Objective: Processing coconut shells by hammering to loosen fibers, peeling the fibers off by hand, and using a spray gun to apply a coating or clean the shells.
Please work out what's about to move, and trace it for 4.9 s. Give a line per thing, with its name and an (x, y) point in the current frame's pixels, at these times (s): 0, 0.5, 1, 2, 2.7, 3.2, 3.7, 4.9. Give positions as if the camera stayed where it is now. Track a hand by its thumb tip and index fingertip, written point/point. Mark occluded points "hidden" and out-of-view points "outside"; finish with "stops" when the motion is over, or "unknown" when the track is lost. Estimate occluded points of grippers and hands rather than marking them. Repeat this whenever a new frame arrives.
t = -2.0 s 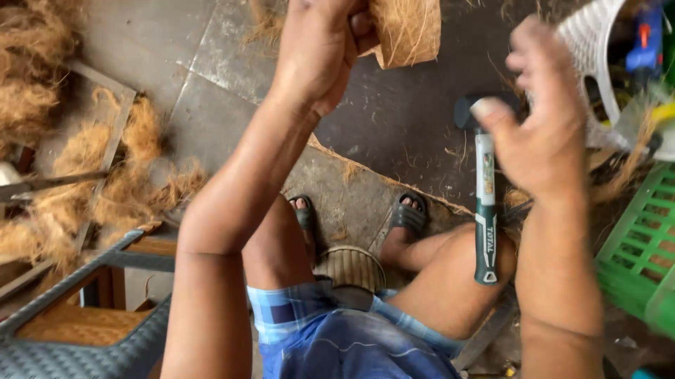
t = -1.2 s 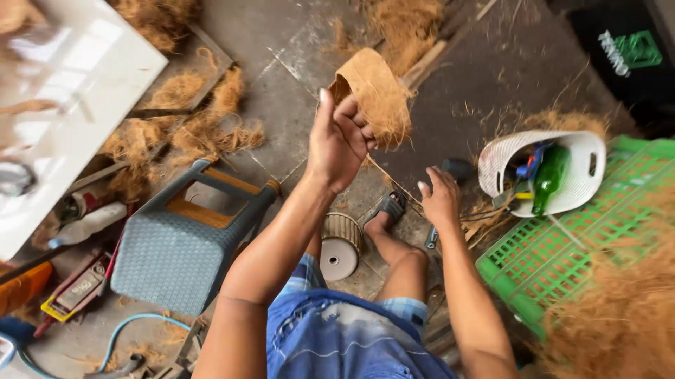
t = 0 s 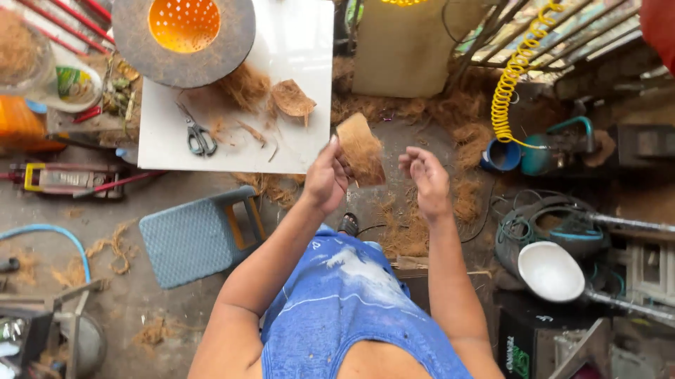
coconut fiber ring: (360, 149) (270, 67) (266, 53) (287, 21) (291, 43) (295, 49) stops
yellow coiled air hose: (512, 79) (512, 79) (512, 79) (512, 79) (512, 79) (512, 79) outside outside
left hand: (332, 140)/(355, 141) (241, 62)/(255, 50) (246, 47)/(255, 43) (298, 18)/(300, 29) (322, 48)/(310, 44) outside unknown
right hand: (417, 162)/(409, 151) outside outside (411, 49)/(408, 53) (398, 24)/(394, 30) outside outside outside

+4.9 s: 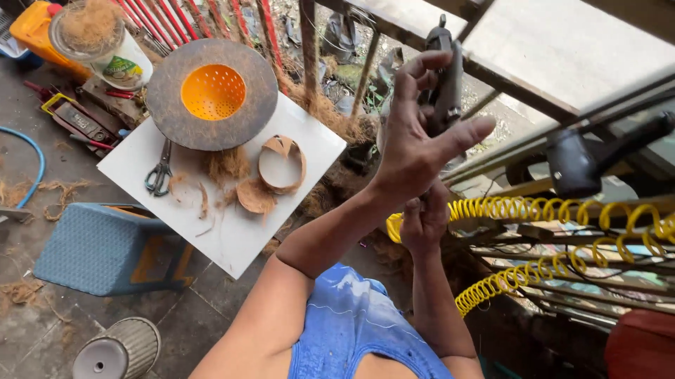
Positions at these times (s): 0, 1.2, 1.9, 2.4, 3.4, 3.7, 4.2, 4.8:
silver spray gun: (432, 95) (632, 285) outside outside outside outside outside outside
green spray gun with metal cup: hidden hidden outside outside outside outside outside (569, 216)
yellow coiled air hose: (496, 208) (520, 256) (506, 226) (502, 227) (511, 279) (499, 276) (498, 263) (515, 228)
left hand: (483, 123)/(446, 59) (599, 313)/(608, 255) outside outside outside outside (672, 263)/(669, 261) (547, 228)/(558, 220)
right hand: (414, 198)/(425, 177) (539, 305)/(555, 305) outside outside outside outside outside (556, 301)/(560, 291)

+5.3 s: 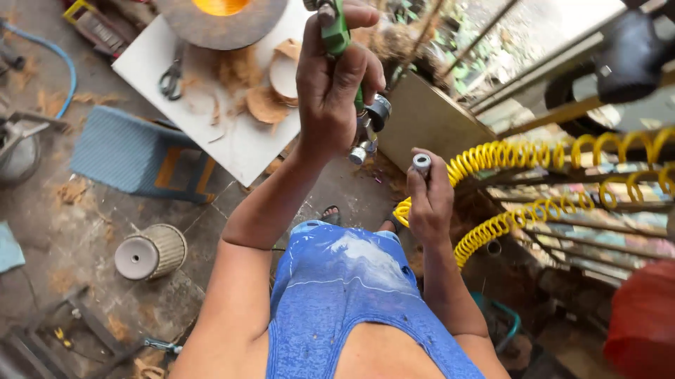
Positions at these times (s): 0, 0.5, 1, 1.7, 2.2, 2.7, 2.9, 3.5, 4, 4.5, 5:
green spray gun with metal cup: (340, 37) (254, 88) (294, 51) (315, 36) (340, 40) outside outside outside outside outside outside
yellow coiled air hose: (501, 156) (456, 171) (468, 142) (482, 143) (486, 151) (498, 150) (499, 146) (493, 99) (443, 36) (445, 23) (432, 19)
left hand: (356, 52)/(370, 28) (213, 7)/(246, 35) outside/(257, 13) outside/(278, 6) outside outside outside (384, 49)/(367, 17) (368, 50)/(351, 13) (357, 44)/(358, 15) (355, 57)/(350, 25)
right hand: (415, 173)/(416, 155) (354, 118)/(349, 101) (348, 100)/(334, 88) (353, 102)/(343, 97) (368, 108)/(359, 112) (413, 103)/(395, 111) (412, 81)/(393, 105) (392, 27)/(398, 5) outside (359, 8)/(376, 9) (351, 7)/(360, 12)

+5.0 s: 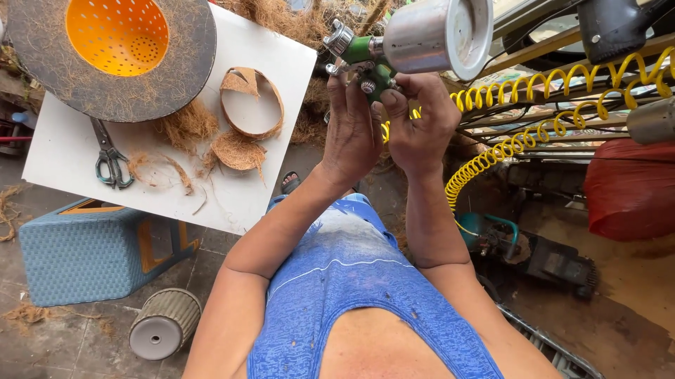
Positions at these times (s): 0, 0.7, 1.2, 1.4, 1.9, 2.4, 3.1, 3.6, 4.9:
coconut fiber ring: (251, 102) (251, 102) (251, 102) (251, 102) (247, 106) (257, 95) (317, 64) (321, 66) (263, 82)
green spray gun with metal cup: (392, 53) (383, 55) (379, 36) (412, 70) (414, 116) (378, 129) (374, 104) (380, 104) (477, 177)
yellow coiled air hose: (506, 92) (497, 92) (449, 103) (442, 103) (357, 148) (436, 108) (448, 103) (451, 111) (440, 99)
left hand: (373, 107)/(359, 77) (369, 109)/(353, 77) (378, 101)/(358, 60) (402, 125)/(377, 87) (253, 149)/(262, 136) (266, 119)/(276, 121) (304, 72)/(317, 71) (306, 73)/(319, 70) (408, 166)/(404, 141)
right hand: (394, 88)/(399, 85) (387, 86)/(390, 93) (373, 129)/(378, 79) (371, 122)/(381, 98) (380, 132)/(381, 109) (354, 148)/(352, 141) (357, 126)/(361, 132) (361, 127)/(366, 136) (410, 184)/(413, 174)

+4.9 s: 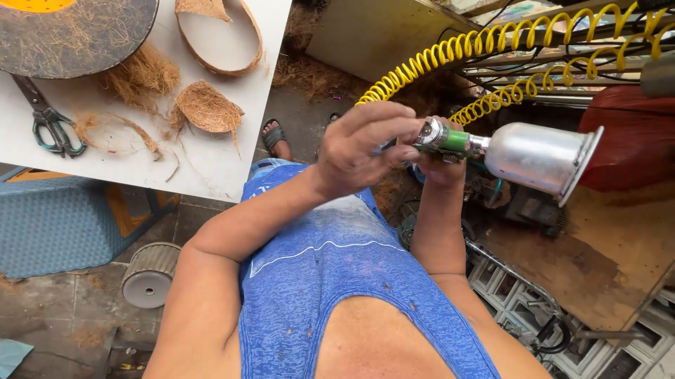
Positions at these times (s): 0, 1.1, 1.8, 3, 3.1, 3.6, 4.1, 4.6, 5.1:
coconut fiber ring: (219, 34) (219, 34) (219, 34) (217, 37) (216, 33) outside outside outside outside
green spray gun with metal cup: (487, 149) (445, 147) (466, 160) (387, 102) (374, 99) (339, 45) (356, 24) stops
yellow coiled air hose: (454, 51) (470, 54) (443, 57) (460, 53) (451, 58) (446, 64) (457, 45) (462, 53) (467, 48)
left hand: (417, 152)/(413, 123) (382, 113)/(394, 102) (413, 137)/(412, 121) (250, 77)/(242, 53) (237, 66)/(243, 55) (254, 1)/(262, 2) outside outside (269, 10)/(274, 3)
right hand: (410, 156)/(414, 143) (394, 135)/(398, 127) (389, 139)/(400, 132) (354, 122)/(353, 111) (345, 121)/(345, 111) (322, 81)/(331, 89) (333, 59)/(347, 75) (337, 62)/(349, 77) (337, 63)/(345, 75)

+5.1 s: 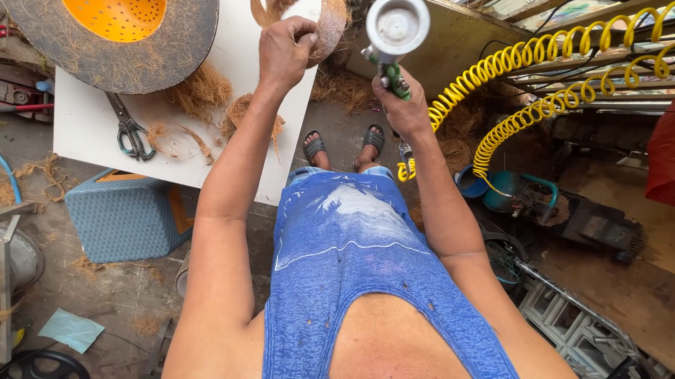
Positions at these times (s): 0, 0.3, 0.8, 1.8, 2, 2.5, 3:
coconut fiber ring: (311, 23) (322, 54) (294, 39) (290, 43) (288, 43) (293, 52) (273, 57)
green spray gun with metal cup: (394, 46) (396, 53) (367, 68) (378, 65) (377, 65) (380, 62) (350, 72)
yellow coiled air hose: (501, 61) (490, 74) (489, 75) (487, 75) (486, 75) (483, 79) (470, 81)
left hand: (313, 37)/(318, 30) (312, 59)/(308, 37) (315, 65)/(311, 35) (295, 75)/(307, 58) (286, 76)/(301, 66) (279, 85)/(297, 68) (269, 79)/(280, 49)
right hand: (372, 81)/(379, 91) (374, 87)/(380, 97) (359, 106)/(369, 109) (365, 101)/(377, 109) (366, 102)/(379, 109) (365, 97)/(372, 105) (343, 110)/(352, 114)

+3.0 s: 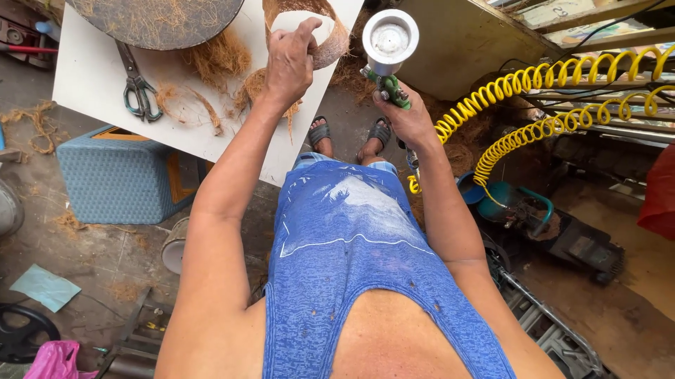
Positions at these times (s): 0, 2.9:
left hand: (298, 53)/(317, 21) (321, 114)/(313, 101)

